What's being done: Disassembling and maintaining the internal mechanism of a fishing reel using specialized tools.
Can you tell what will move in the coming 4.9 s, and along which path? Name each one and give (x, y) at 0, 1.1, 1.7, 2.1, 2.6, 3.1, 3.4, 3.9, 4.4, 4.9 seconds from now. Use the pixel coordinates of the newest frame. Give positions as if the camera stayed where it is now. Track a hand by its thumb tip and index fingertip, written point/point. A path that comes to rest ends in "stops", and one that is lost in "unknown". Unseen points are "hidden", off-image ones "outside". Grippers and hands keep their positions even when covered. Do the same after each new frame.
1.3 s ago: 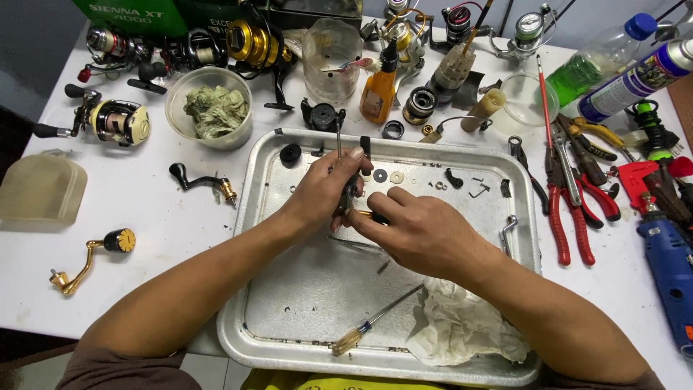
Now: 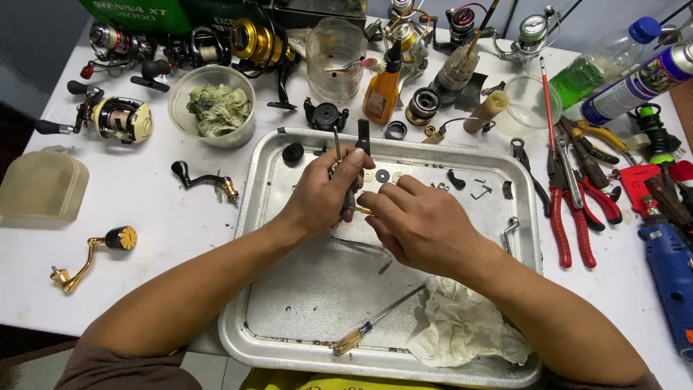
dark gray spinning reel body: (349, 186) (348, 187) (346, 181) (345, 171) (356, 176) (345, 168) (307, 136) (293, 132) (301, 138) (341, 163)
black and orange screwdriver: (377, 214) (382, 216) (391, 204) (398, 196) (397, 192) (408, 187) (403, 170) (347, 158) (362, 152) (401, 194)
left hand: (359, 150)/(370, 166) (357, 144)/(372, 166) (351, 146)/(365, 160) (329, 138)/(359, 134) (358, 161)/(367, 135) (337, 139)/(353, 130) (282, 106)/(300, 96) (265, 103)/(284, 87) (277, 108)/(305, 95) (323, 122)/(367, 126)
right hand: (370, 214)/(361, 201) (376, 220)/(355, 215) (380, 210)/(354, 204) (374, 206)/(372, 194) (376, 192)/(378, 186) (383, 182)/(385, 175) (379, 175)/(381, 167) (342, 161)/(339, 153) (355, 158)/(356, 146) (375, 193)/(373, 175)

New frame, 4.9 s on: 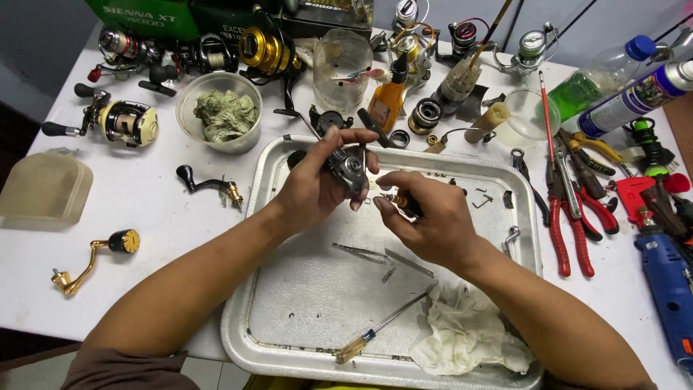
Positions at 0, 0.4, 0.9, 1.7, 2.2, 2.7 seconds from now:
dark gray spinning reel body: (348, 170) (352, 189) (351, 193) (348, 188) (356, 191) (356, 187)
black and orange screwdriver: (406, 202) (427, 201) (433, 195) (398, 202) (398, 209) (398, 212)
left hand: (332, 130)/(374, 134) (342, 162)/(374, 148) (340, 172)/(386, 146) (342, 165)/(378, 139) (353, 214)/(385, 140) (362, 210)/(383, 138)
right hand: (380, 199)/(379, 182) (400, 197)/(407, 171) (411, 188)/(419, 168) (393, 206)/(385, 187) (393, 211)/(387, 197) (389, 215)/(389, 206)

